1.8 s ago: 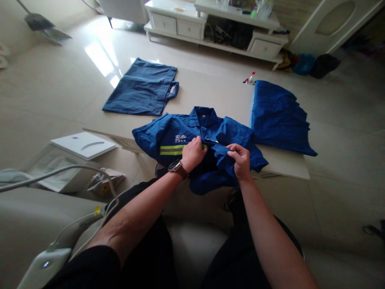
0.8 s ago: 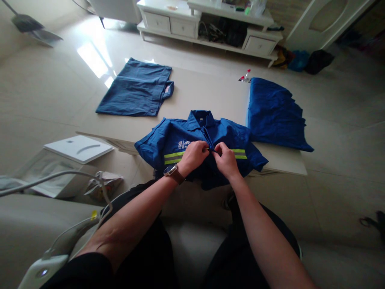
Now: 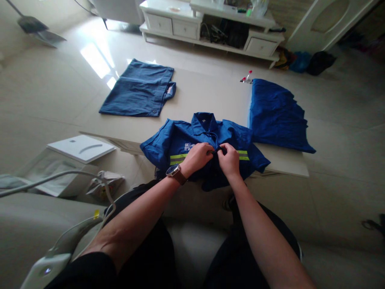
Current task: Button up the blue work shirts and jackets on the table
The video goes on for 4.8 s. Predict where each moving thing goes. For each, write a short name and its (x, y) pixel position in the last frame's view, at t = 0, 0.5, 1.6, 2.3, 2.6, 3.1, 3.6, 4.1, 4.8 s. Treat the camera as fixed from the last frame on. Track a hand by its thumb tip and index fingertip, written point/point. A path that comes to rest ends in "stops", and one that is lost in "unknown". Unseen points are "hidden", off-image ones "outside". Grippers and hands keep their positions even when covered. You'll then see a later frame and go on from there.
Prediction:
left hand: (209, 154)/(215, 154) (209, 147)/(202, 143) (211, 142)/(217, 142) (209, 141)/(217, 143) (209, 142)/(217, 144) (206, 146)/(214, 148) (204, 149)/(212, 150) (204, 149)/(212, 152) (210, 144)/(213, 145)
right hand: (221, 150)/(218, 149) (227, 149)/(227, 149) (218, 147)/(217, 144) (219, 144)/(217, 144) (221, 144)/(217, 142) (220, 145)/(217, 142) (217, 147)/(212, 145) (218, 148)/(211, 146) (220, 146)/(219, 143)

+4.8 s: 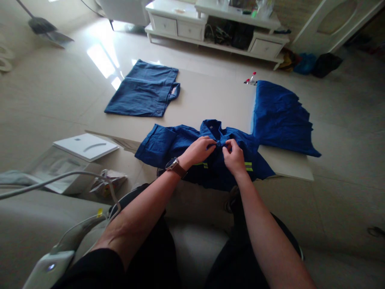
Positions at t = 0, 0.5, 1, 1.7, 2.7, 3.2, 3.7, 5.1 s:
blue work shirt with yellow reflective stripes: (212, 157) (207, 158) (213, 160) (263, 234) (227, 124) (225, 128) (227, 125) (224, 125)
left hand: (214, 145)/(216, 146) (175, 139)/(172, 133) (166, 134)/(165, 134) (135, 144)/(138, 143) (204, 152)/(199, 149) (191, 118)/(187, 106) (218, 171)/(220, 161) (220, 159)/(214, 156)
right hand: (224, 148)/(223, 144) (241, 149)/(245, 138) (274, 155)/(279, 159) outside/(378, 200) (241, 160)/(243, 155) (249, 151)/(243, 155) (253, 153)/(248, 153) (232, 157)/(229, 157)

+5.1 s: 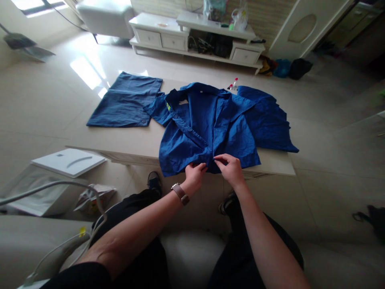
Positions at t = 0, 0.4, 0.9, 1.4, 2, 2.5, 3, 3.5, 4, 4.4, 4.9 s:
left hand: (206, 163)/(200, 161) (208, 165)/(203, 163) (209, 166)/(204, 162) (208, 167)/(206, 163) (206, 168)/(206, 166) (209, 165)/(210, 161) (208, 164)/(208, 161) (216, 163)/(211, 159) (213, 162)/(211, 161) (209, 161)/(208, 161) (208, 167)/(205, 166)
right hand: (216, 160)/(213, 160) (213, 163)/(209, 163) (213, 163)/(209, 164) (212, 164)/(208, 164) (211, 167)/(207, 165) (211, 159)/(213, 162) (209, 163)/(211, 159) (216, 159)/(214, 160) (213, 161)/(213, 158) (213, 163)/(210, 161) (213, 165)/(209, 162)

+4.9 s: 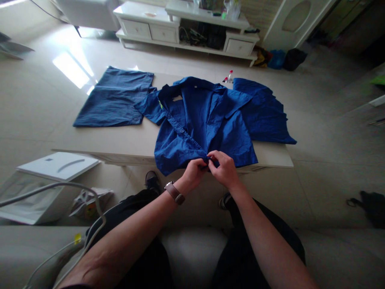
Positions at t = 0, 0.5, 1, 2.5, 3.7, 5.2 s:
blue work shirt with yellow reflective stripes: (202, 125) (200, 125) (196, 127) (198, 135) stops
left hand: (206, 163)/(203, 163) (172, 165)/(167, 166) (163, 168)/(151, 176) (192, 160)/(189, 159) (192, 161)/(198, 153) (200, 160)/(196, 152)
right hand: (211, 161)/(207, 159) (211, 165)/(204, 155) (206, 159)/(206, 158) (209, 167)/(203, 159) (201, 161)/(199, 160) (201, 160)/(200, 162)

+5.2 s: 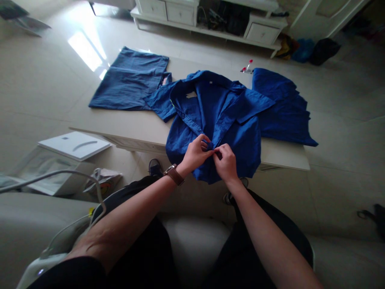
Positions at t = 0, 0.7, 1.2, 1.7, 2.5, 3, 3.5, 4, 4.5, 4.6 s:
left hand: (213, 153)/(210, 144) (209, 154)/(211, 144) (208, 155)/(208, 152) (206, 166)/(208, 165) (207, 147)/(207, 142) (208, 148)/(212, 147) (208, 150)/(213, 146) (212, 151)/(212, 145) stops
right hand: (215, 153)/(213, 154) (214, 147)/(216, 153) (215, 149)/(218, 157) (214, 150)/(217, 146) (224, 149)/(221, 147) (218, 151)/(218, 150) (218, 149)/(215, 150) stops

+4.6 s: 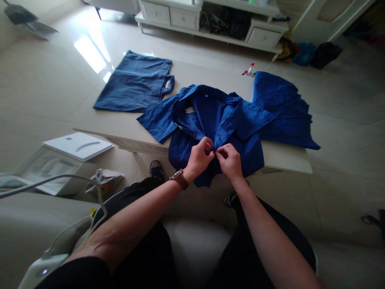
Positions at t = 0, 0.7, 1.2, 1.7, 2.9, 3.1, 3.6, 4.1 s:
left hand: (211, 153)/(213, 147) (213, 156)/(214, 147) (199, 142)/(195, 142) (200, 133)/(191, 137) (209, 147)/(202, 150) (207, 144)/(201, 139) (212, 147)/(215, 144) (209, 149)/(214, 149)
right hand: (217, 152)/(217, 155) (220, 150)/(220, 150) (222, 154)/(222, 149) (233, 148)/(232, 148) (223, 146)/(229, 146) (228, 145)/(230, 145) (223, 150)/(221, 149) (216, 150)/(217, 153)

